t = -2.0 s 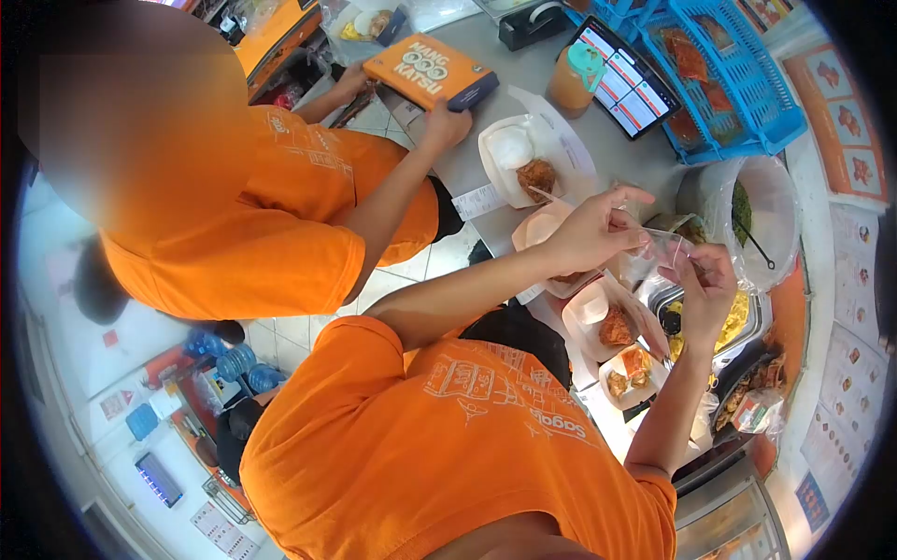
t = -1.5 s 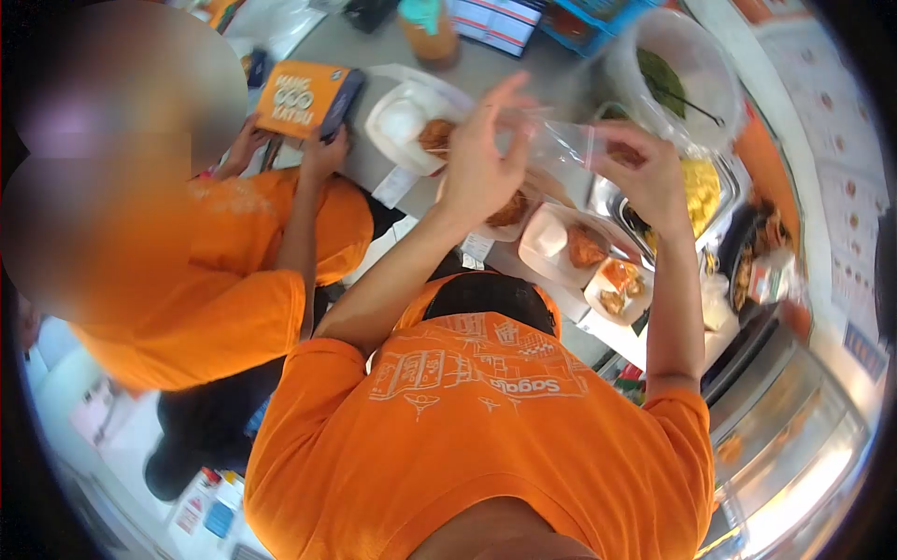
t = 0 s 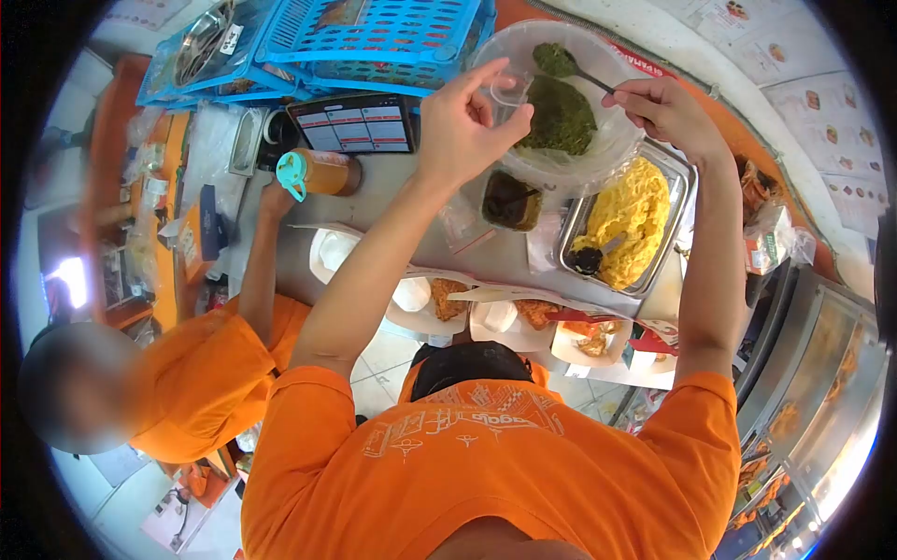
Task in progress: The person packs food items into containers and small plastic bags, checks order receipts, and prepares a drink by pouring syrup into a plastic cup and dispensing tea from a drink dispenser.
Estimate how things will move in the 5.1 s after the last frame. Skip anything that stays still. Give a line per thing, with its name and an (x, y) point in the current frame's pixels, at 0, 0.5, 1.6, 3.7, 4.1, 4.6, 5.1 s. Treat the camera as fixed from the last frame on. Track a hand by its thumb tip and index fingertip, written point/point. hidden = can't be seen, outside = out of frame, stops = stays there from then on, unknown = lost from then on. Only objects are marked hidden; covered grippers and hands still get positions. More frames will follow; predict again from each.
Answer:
small clear zip bag: (507, 92) (546, 79) (560, 111) hidden hidden (434, 273) (434, 273)
long black spoon: (589, 77) (598, 91) (526, 60) hidden hidden hidden hidden
left hand: (524, 107)/(506, 60) (566, 92)/(526, 35) (554, 98)/(546, 100) (367, 340)/(363, 328) (406, 408)/(403, 390) (371, 388)/(379, 373) (443, 373)/(439, 347)
right hand: (621, 95)/(611, 104) (634, 115)/(623, 96) (592, 95)/(590, 69) (413, 341)/(420, 333) (402, 377)/(394, 373) (425, 401)/(414, 384) (557, 313)/(552, 293)

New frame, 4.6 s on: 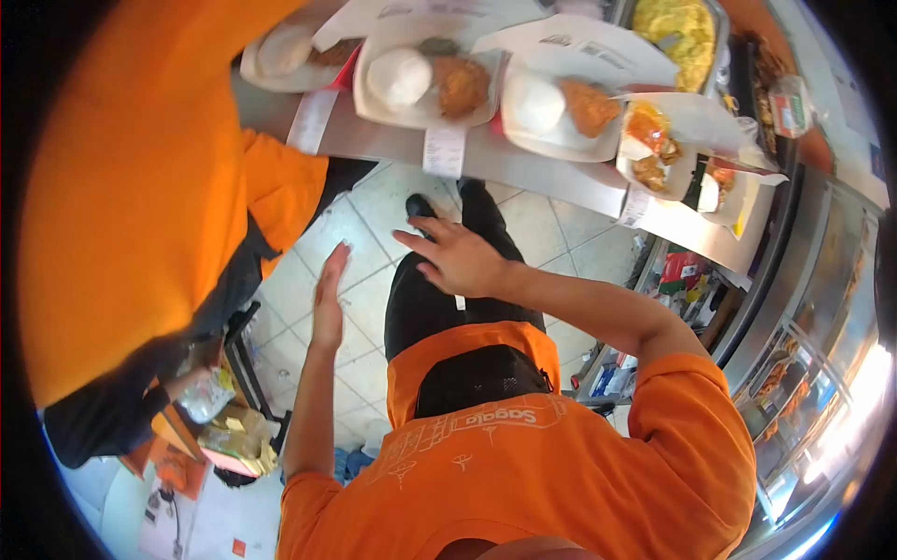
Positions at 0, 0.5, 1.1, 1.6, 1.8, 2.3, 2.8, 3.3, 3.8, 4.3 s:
clear pack of zip bags with blue and red label: outside outside outside outside outside outside outside (717, 51) outside outside
left hand: (330, 261)/(341, 241) (476, 165)/(469, 112) (470, 113)/(465, 104) (441, 155)/(433, 129) (450, 167)/(441, 147) outside outside (732, 8)/outside unknown
right hand: (423, 267)/(403, 237) (675, 33)/(654, 18) outside (497, 19)/(488, 14) (508, 10)/(508, 2) outside (736, 73)/(733, 50) (721, 81)/(707, 69) unknown

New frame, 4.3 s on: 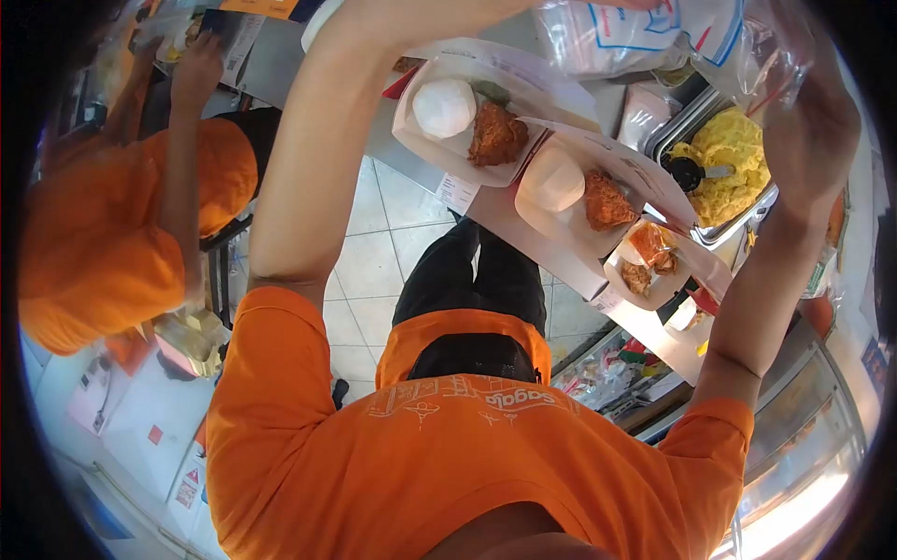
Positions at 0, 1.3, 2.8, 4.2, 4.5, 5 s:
small clear zip bag: (768, 59) (568, 127) (447, 265) (464, 243) (454, 250) (462, 240)
clear pack of zip bags with blue and red label: (614, 35) outside stops
left hand: (654, 6)/outside (525, 76)/(551, 38) (456, 281)/(445, 275) (473, 268)/(466, 273) (470, 277)/(463, 273) (459, 257)/(459, 251)
right hand: (760, 28)/outside (618, 127)/(627, 140) (458, 293)/(464, 287) (478, 263)/(481, 274) (474, 268)/(477, 278) (466, 254)/(478, 257)

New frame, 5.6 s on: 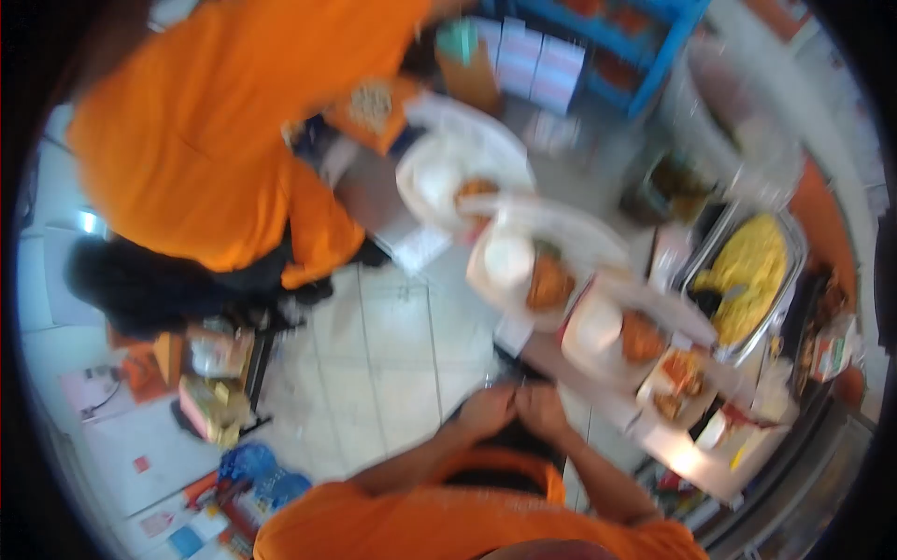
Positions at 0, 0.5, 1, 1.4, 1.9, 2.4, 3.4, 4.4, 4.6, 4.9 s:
small clear zip bag: (505, 382) (511, 368) (542, 355) (636, 296) (641, 147) (617, 89) (742, 57) (743, 86) stops
long black spoon: hidden (705, 80) (705, 80) (705, 80) (711, 76) (720, 82) (783, 90) (812, 73) (811, 77) (811, 82)
left hand: (519, 397)/(514, 391) (501, 381)/(496, 365) (501, 341)/(474, 286) (640, 323)/(658, 255) (654, 182)/(654, 117) (622, 114)/(617, 60) (748, 84)/(741, 31) (751, 95)/(730, 45) stops
right hand: (520, 389)/(523, 397) (537, 384)/(543, 392) (590, 388)/(590, 351) (660, 305)/(654, 278) (727, 95)/(726, 98) (716, 97)/(720, 100) (786, 82)/(774, 91) (802, 69)/(799, 72) (800, 73)/(796, 76) (796, 76)/(797, 76)

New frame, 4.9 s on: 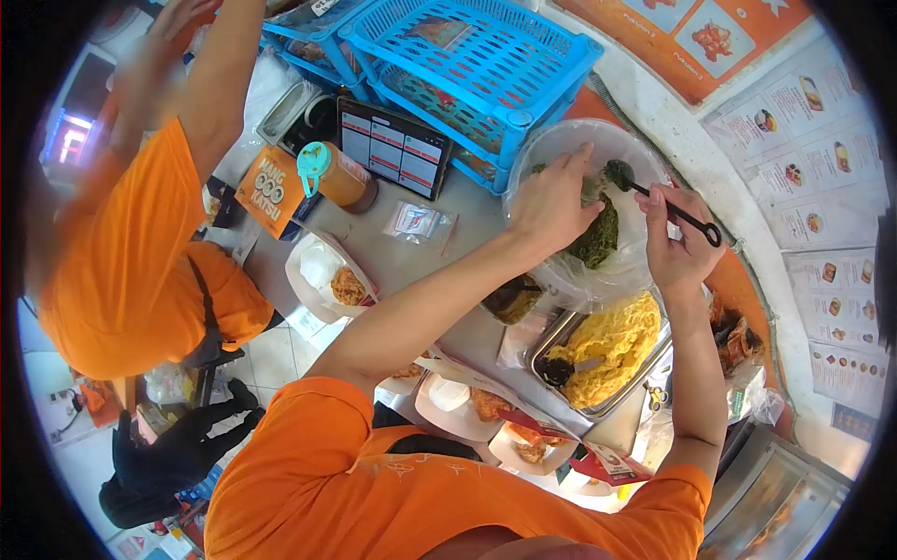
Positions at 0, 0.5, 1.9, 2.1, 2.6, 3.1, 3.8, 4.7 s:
small clear zip bag: (593, 192) (606, 205) (604, 306) (550, 407) (446, 482) (414, 468) (377, 457) (467, 375)
left hand: (596, 203)/(581, 142) (597, 221)/(585, 168) (531, 342)/(540, 332) (414, 456)/(423, 451) (378, 483)/(382, 477) (362, 472)/(365, 469) (336, 458)/(337, 458) (303, 333)/(299, 319)
right hand: (654, 188)/(657, 186) (616, 235)/(617, 210) (596, 338)/(586, 323) (492, 461)/(472, 448) (397, 480)/(397, 473) (373, 470)/(375, 472) (350, 463)/(351, 465) (410, 426)/(404, 422)

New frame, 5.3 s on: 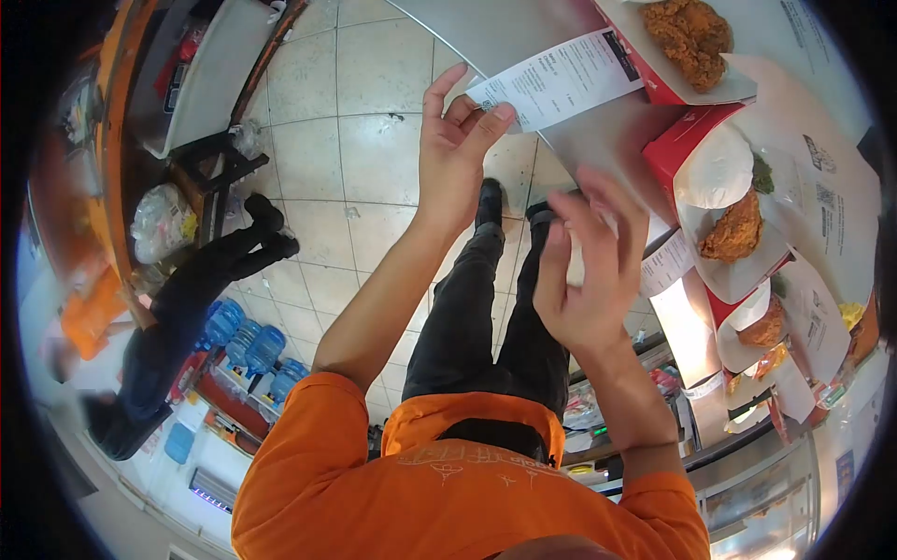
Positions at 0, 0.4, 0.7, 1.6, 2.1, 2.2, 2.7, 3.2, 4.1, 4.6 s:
left hand: (510, 107)/(469, 65) (494, 105)/(452, 66) outside/(553, 13) (461, 218)/(465, 167) (379, 159)/(423, 172) (338, 123)/(388, 112) (393, 161)/(391, 153) (395, 127)/(398, 122) (421, 142)/(418, 133) (393, 178)/(396, 164)
right hand: (563, 225)/(553, 193) (548, 159)/(558, 108) (538, 157)/(567, 107) (485, 242)/(471, 233) (399, 251)/(409, 210) (424, 241)/(445, 228) (448, 182)/(454, 176) (529, 260)/(538, 252) (475, 329)/(484, 320) (341, 438)/(338, 438)

